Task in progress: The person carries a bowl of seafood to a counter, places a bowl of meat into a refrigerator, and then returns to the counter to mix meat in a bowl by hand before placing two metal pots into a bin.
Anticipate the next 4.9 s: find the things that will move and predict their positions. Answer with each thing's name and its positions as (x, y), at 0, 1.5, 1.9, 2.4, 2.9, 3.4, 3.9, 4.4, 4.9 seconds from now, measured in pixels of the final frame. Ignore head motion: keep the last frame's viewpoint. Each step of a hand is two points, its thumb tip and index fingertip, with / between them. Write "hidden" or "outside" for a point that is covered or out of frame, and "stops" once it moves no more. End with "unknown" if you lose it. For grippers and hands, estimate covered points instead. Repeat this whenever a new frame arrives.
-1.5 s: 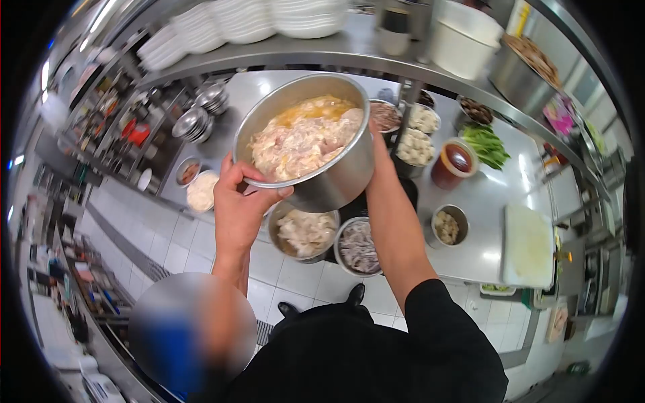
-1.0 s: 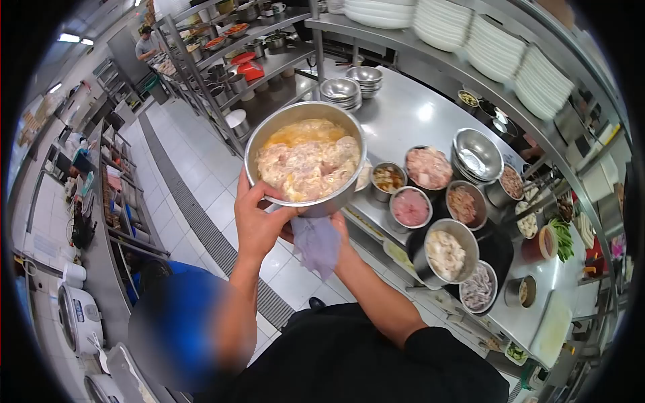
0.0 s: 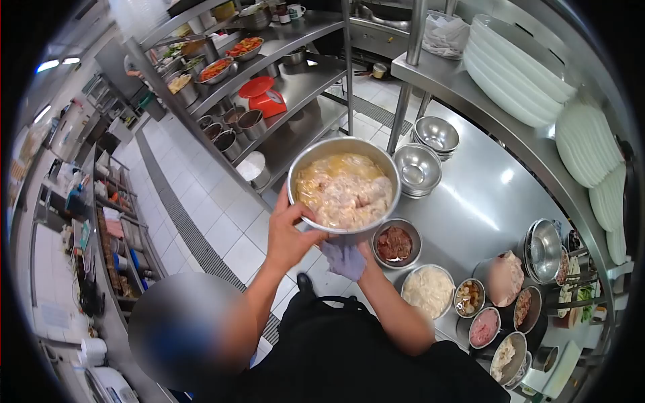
steel pot of pale meat in yellow marinade: (344, 187) (327, 65) stops
lavender cleaning cloth: (345, 259) (336, 182) (336, 185) (330, 177) (328, 178) (329, 187) (376, 330) (389, 398) (471, 285)
left hand: (332, 232)/(314, 222) (291, 100)/(285, 96) (270, 97)/(253, 95) (258, 99)/(256, 98) (259, 120)/(254, 107) (313, 136)/(323, 131) (401, 272)/(412, 268) (470, 275)/(472, 271) (483, 270)/(492, 263)
right hand: (351, 220)/(325, 218) (352, 172)/(340, 184) (348, 170)/(337, 181) (342, 164)/(332, 174) (337, 164)/(327, 171) (333, 172)/(332, 170) (385, 334)/(386, 321) outside/(400, 396) (484, 309)/(489, 297)

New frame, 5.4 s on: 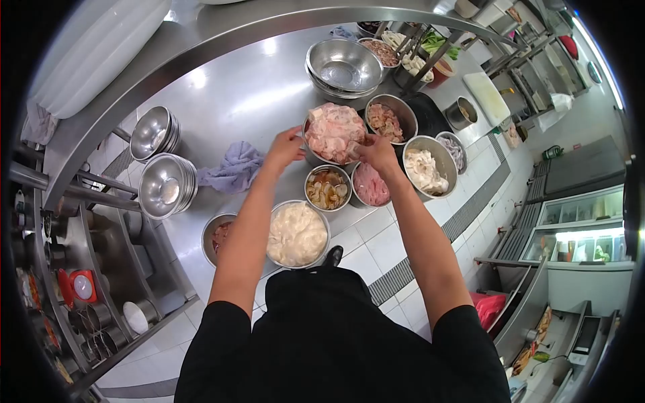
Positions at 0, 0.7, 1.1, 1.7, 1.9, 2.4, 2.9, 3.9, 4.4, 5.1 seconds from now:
lavender cleaning cloth: (234, 168) (234, 168) (234, 168) (234, 168) (234, 164) (232, 165) (232, 165) (243, 141) (434, 172) (448, 250)
steel pot of fatty pork slices: (334, 133) (334, 134) (334, 134) (332, 133) (332, 133) (332, 132) (331, 131) (331, 131) (334, 130) (354, 110)
left hand: (299, 136)/(300, 127) (307, 136)/(304, 127) (304, 126)/(304, 108) (277, 141)/(283, 122) (247, 168)/(249, 148) (309, 154)/(306, 132) (309, 152)/(305, 128) (245, 142)/(246, 129) (306, 150)/(305, 131) (319, 141)/(308, 126)
right hand: (356, 147)/(358, 142) (345, 111)/(345, 108) (345, 124)/(340, 115) (339, 121)/(340, 116) (357, 125)/(360, 120) (344, 143)/(344, 137) (353, 139)/(350, 132) (278, 147)/(277, 145) (439, 172)/(427, 158) (454, 245)/(448, 237)

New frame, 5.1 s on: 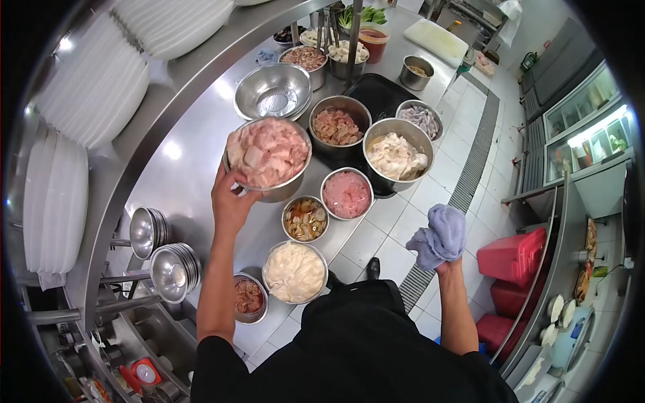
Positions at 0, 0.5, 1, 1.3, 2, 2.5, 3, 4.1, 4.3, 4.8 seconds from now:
lavender cleaning cloth: (439, 237) (480, 227) (454, 97) (429, 54) outside (235, 391) (190, 367) (222, 348) (236, 357) (408, 352)
steel pot of fatty pork slices: (268, 155) (384, 74) (419, 62) (423, 80) outside outside (131, 372) (116, 333) stops
left hand: (264, 191)/(246, 184) (378, 85)/(355, 71) (419, 92)/(397, 94) (432, 126)/(421, 130) outside outside (149, 382)/(147, 389) (130, 350)/(129, 346) (207, 386)/(195, 370) (384, 377)/(382, 368)
right hand: (449, 225)/(440, 218) (493, 220)/(482, 213) (448, 113)/(459, 92) (430, 45)/(406, 40) (246, 397)/(228, 402) (204, 389)/(195, 390) (163, 364)/(170, 374) (200, 350)/(201, 349) (217, 372)/(216, 363) (414, 359)/(415, 350)

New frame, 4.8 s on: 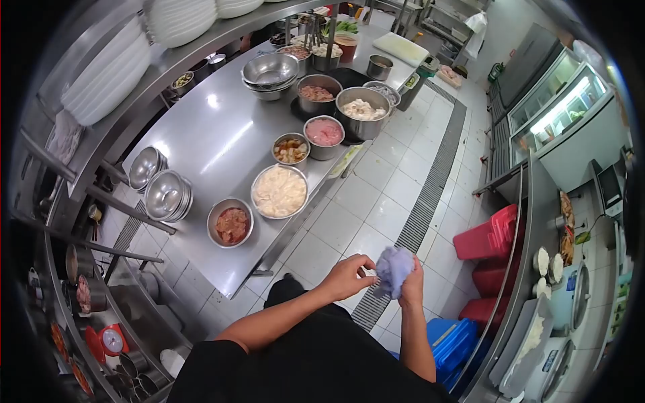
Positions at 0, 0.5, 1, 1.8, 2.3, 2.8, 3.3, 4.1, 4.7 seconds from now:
lavender cleaning cloth: (394, 270) (413, 193) (230, 149) (225, 152) stops
left hand: (374, 277)/(370, 268) (401, 183)/(399, 151) (244, 117)/(236, 107) (316, 101)/(305, 92) (322, 101)/(302, 89) stops
right hand: (401, 260)/(400, 252) (414, 173)/(409, 167) (361, 88)/(360, 84) (316, 87)/(309, 86) (314, 93)/(305, 90) (315, 99)/(311, 95) (313, 98)/(310, 92) (315, 97)/(306, 92) (321, 94)/(310, 87)

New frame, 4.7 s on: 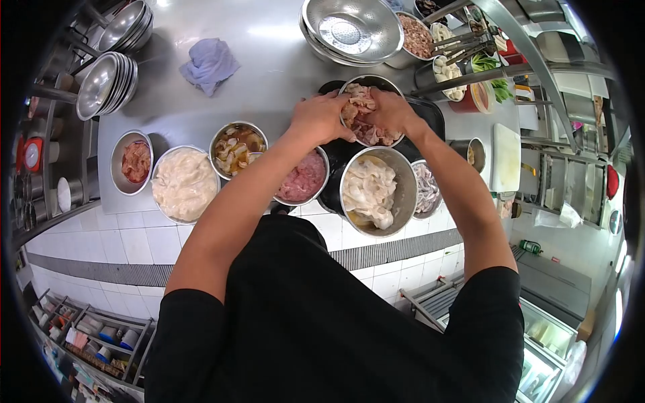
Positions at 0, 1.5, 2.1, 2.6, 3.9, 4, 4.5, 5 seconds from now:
clump of raw red meat slices: (365, 114) (385, 110) (387, 109) (389, 102) (393, 99) (393, 98) (386, 98) (391, 109)
left hand: (351, 135)/(346, 96) (376, 114)/(386, 88) (380, 105)/(391, 86) (380, 100)/(379, 78) (384, 90)/(394, 73) (384, 89)/(396, 71) (379, 90)/(375, 72) (367, 113)/(378, 95)
right hand: (366, 119)/(370, 95) (388, 115)/(394, 89) (390, 115)/(398, 93) (397, 103)/(408, 101) (393, 105)/(406, 88) (393, 105)/(407, 88) (394, 100)/(396, 102) (405, 106)/(410, 93)

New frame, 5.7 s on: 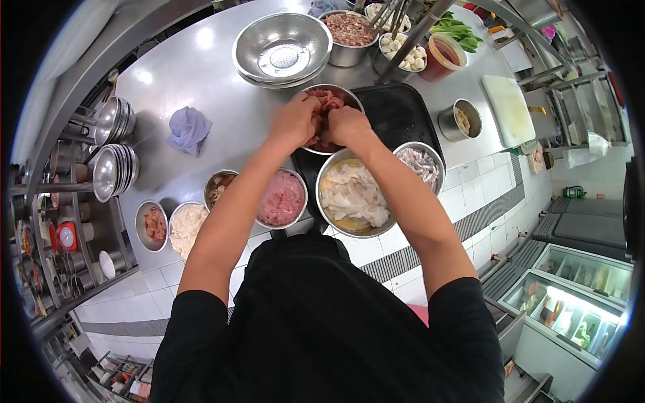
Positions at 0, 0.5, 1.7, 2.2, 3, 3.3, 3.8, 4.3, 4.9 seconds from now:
left hand: (313, 118)/(316, 105) (321, 121)/(319, 93) (313, 118)/(321, 101) (314, 124)/(318, 107) (325, 94)/(319, 88) (319, 101)/(315, 93) (319, 128)/(318, 112) (319, 110)/(322, 85) (322, 106)/(315, 90)
right hand: (332, 132)/(336, 124) (346, 115)/(346, 99) (341, 107)/(341, 100) (370, 133)/(371, 131) (330, 103)/(339, 95) (337, 112)/(347, 107) (346, 113)/(348, 103) (332, 114)/(332, 93) (330, 111)/(339, 99)

